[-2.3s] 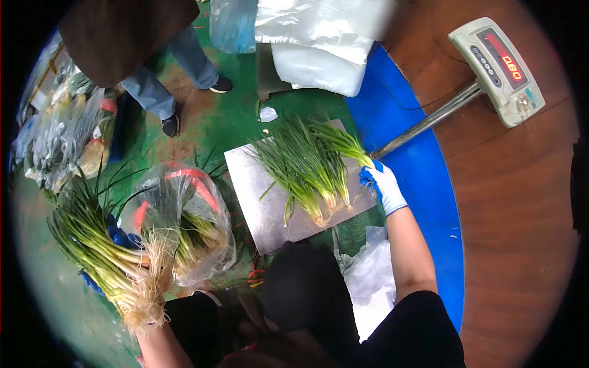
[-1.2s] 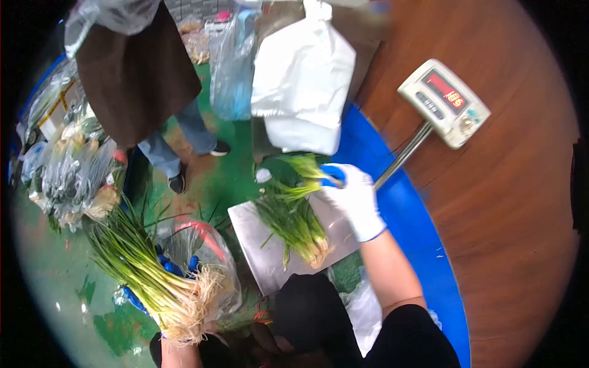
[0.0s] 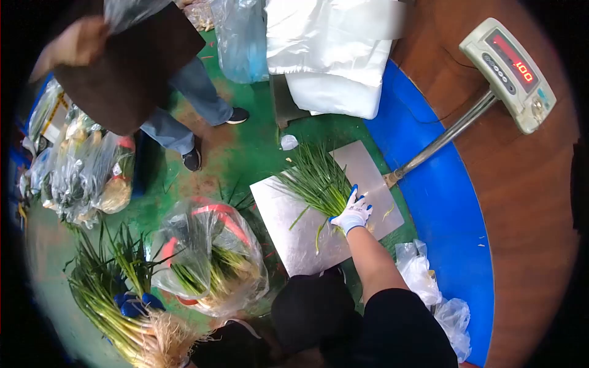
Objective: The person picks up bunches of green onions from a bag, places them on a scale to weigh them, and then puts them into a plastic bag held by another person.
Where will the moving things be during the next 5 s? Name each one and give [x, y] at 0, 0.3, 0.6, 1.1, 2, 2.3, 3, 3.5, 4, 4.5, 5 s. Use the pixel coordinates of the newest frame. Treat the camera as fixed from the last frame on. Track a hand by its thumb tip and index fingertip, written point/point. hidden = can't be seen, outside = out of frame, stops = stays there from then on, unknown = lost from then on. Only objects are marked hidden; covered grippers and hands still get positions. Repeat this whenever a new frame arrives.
bunch of green onions: [327, 187] [317, 186] [339, 189] [347, 59] [209, 169] [90, 52] stops
small handful of green onions: [136, 269] [146, 260] [139, 266] hidden hidden hidden hidden hidden hidden hidden hidden
bunch of green onions: [115, 313] [122, 305] [124, 311] [119, 334] [112, 328] [107, 303] [189, 221] [219, 191] [317, 153] [319, 198] [329, 214]
bunch of green onions: hidden hidden hidden hidden hidden hidden [157, 270] [179, 241] [164, 260] [150, 271] [169, 267]
left hand: [163, 304]/[129, 298] [166, 299]/[132, 292] [153, 297]/[120, 293] [110, 345]/[99, 325] [109, 352]/[103, 318] [141, 309]/[140, 287] [193, 295]/[177, 263] [213, 264]/[187, 243] [149, 276]/[150, 270] [130, 293]/[133, 265] [195, 293]/[163, 268]
right hand: [334, 220]/[359, 189] [334, 216]/[352, 191] [333, 204]/[323, 208] [325, 26]/[247, 34] [69, 223]/[101, 163] outside/[78, 317] [214, 294]/[197, 262] [234, 261]/[224, 237] [327, 192]/[323, 176] [293, 241]/[312, 224] [181, 295]/[184, 270]

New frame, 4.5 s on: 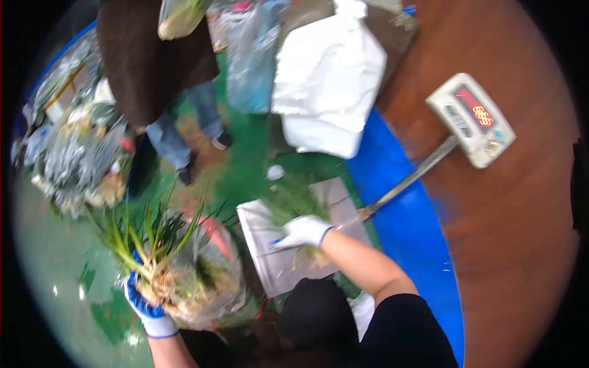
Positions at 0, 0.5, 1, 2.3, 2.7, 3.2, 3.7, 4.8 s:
bunch of green onions: [299, 219] [306, 233] [306, 233] [306, 233] [306, 233] [300, 219] [311, 210] [306, 203]
bunch of green onions: [152, 258] [167, 264] [138, 299] [128, 291] [131, 294] [140, 282] [142, 269] [202, 256]
left hand: [130, 274]/[136, 251] [189, 284]/[162, 259] [140, 292]/[160, 268] [128, 282]/[132, 269] [121, 290]/[133, 269] [131, 284]/[147, 262] [138, 268]/[154, 251] [234, 259]/[225, 245]
right hand: [276, 251]/[292, 240] [181, 279]/[184, 261] [160, 320]/[165, 282] [480, 181]/[502, 146] [480, 173]/[499, 144] [292, 265]/[308, 228] [316, 233]/[335, 208] [325, 202]/[284, 194]

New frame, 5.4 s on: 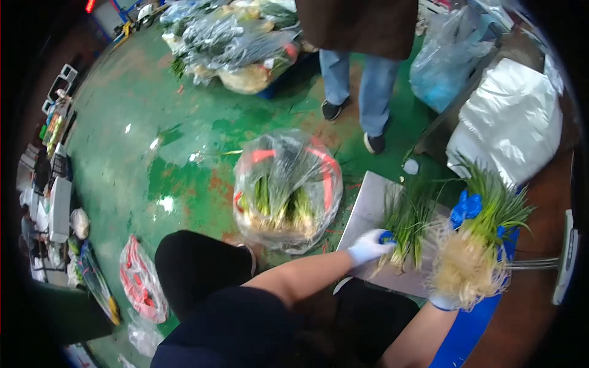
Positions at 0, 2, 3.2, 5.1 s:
bunch of green onions: [479, 230] [387, 35] stops
bunch of green onions: hidden [267, 205] [271, 218] [204, 146]
left hand: [393, 245]/[388, 235] [261, 202]/[253, 207] [270, 213]/[282, 213] [187, 143]/[201, 131]
right hand: [490, 253]/[480, 228] [285, 234]/[295, 227] [292, 215]/[292, 216] [449, 234]/[452, 239]

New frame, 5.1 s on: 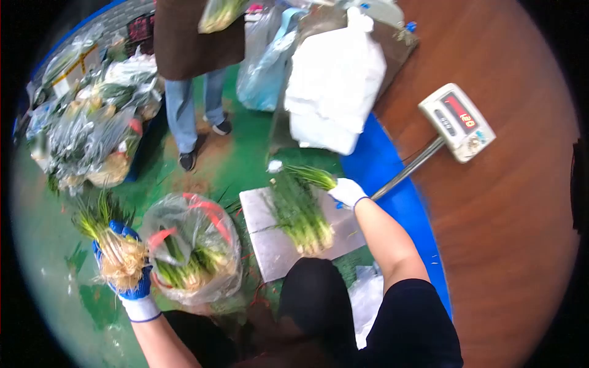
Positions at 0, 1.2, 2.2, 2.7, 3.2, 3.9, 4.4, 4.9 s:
bunch of green onions: [302, 216] [302, 216] [303, 203] [307, 214] [322, 150] [320, 169] [338, 162] [334, 118]
bunch of green onions: [112, 241] [116, 239] [125, 223] [120, 230] [97, 257] [88, 274] [87, 264] [90, 264]
left hand: [100, 246]/[105, 229] [103, 246]/[111, 220] [133, 215]/[122, 194] [106, 243]/[114, 218] [87, 268]/[91, 244] [77, 278]/[81, 255] [88, 268]/[92, 246] [84, 268]/[88, 249]
right hand: [328, 192]/[335, 193] [330, 182]/[341, 169] [305, 227]/[327, 205] [298, 217]/[293, 222] [341, 154]/[307, 144] [337, 169]/[323, 164] [324, 181]/[333, 167] [316, 109]/[290, 113]

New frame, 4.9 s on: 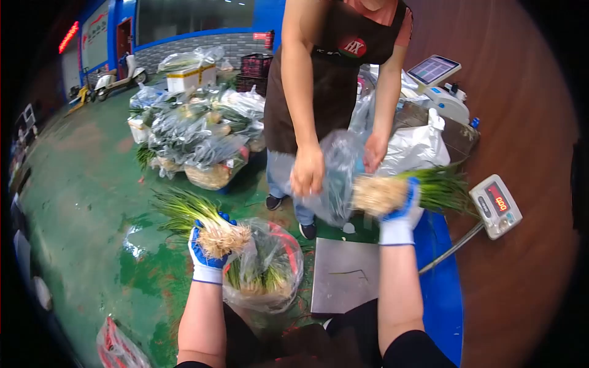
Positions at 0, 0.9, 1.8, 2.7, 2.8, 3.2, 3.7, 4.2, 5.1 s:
bunch of green onions: [407, 193] [331, 111] [331, 111] hidden hidden hidden hidden hidden hidden
bunch of green onions: [204, 224] [264, 223] [366, 260] [362, 260] [358, 259] [361, 258] [372, 261] [381, 250] [412, 225]
bunch of green onions: hidden hidden hidden [265, 250] [265, 250] [249, 266] [243, 266] [240, 269] [270, 258]
left hand: [195, 223]/[210, 213] [284, 236]/[290, 233] [316, 289]/[318, 290] [242, 213]/[237, 218] [258, 242]/[254, 246] [266, 283]/[241, 274] [259, 282]/[237, 282] [247, 279]/[244, 278] [260, 253]/[271, 244]
right hand: [398, 183]/[384, 182] [340, 212]/[339, 189] [365, 283]/[383, 269] [354, 281]/[382, 269] [352, 281]/[379, 265] [365, 278]/[382, 261] [369, 272]/[368, 272] [386, 252]/[378, 251] [425, 223]/[413, 213]

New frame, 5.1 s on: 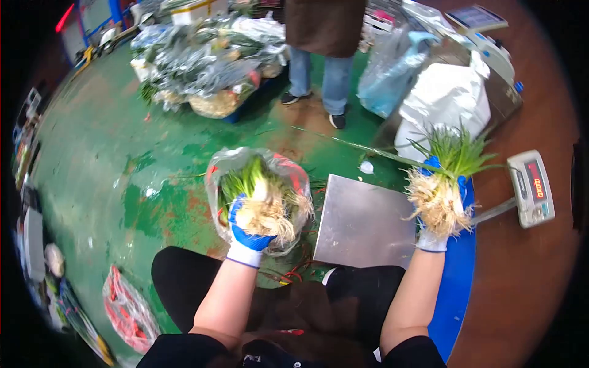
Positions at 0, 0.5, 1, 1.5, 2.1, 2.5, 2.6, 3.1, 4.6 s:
bunch of green onions: [444, 179] [469, 210] [467, 207] [460, 206] [448, 179] [448, 180] [452, 182] [452, 123] outside
bunch of green onions: [260, 198] [365, 159] [367, 206] stops
left hand: [249, 190]/[264, 179] [362, 172]/[376, 173] [375, 236]/[352, 220] [317, 212]/[321, 203] [258, 193]/[266, 187] [249, 196]/[257, 190] [249, 197]/[255, 191] [252, 198]/[262, 191] [306, 182]/[307, 181]
right hand: [460, 181]/[447, 164] [478, 212]/[474, 197] [473, 226]/[464, 210] [473, 213]/[464, 193] [461, 185]/[451, 169] [462, 187]/[451, 165] [467, 189]/[457, 165] [461, 100]/[437, 84] [389, 236]/[396, 232]

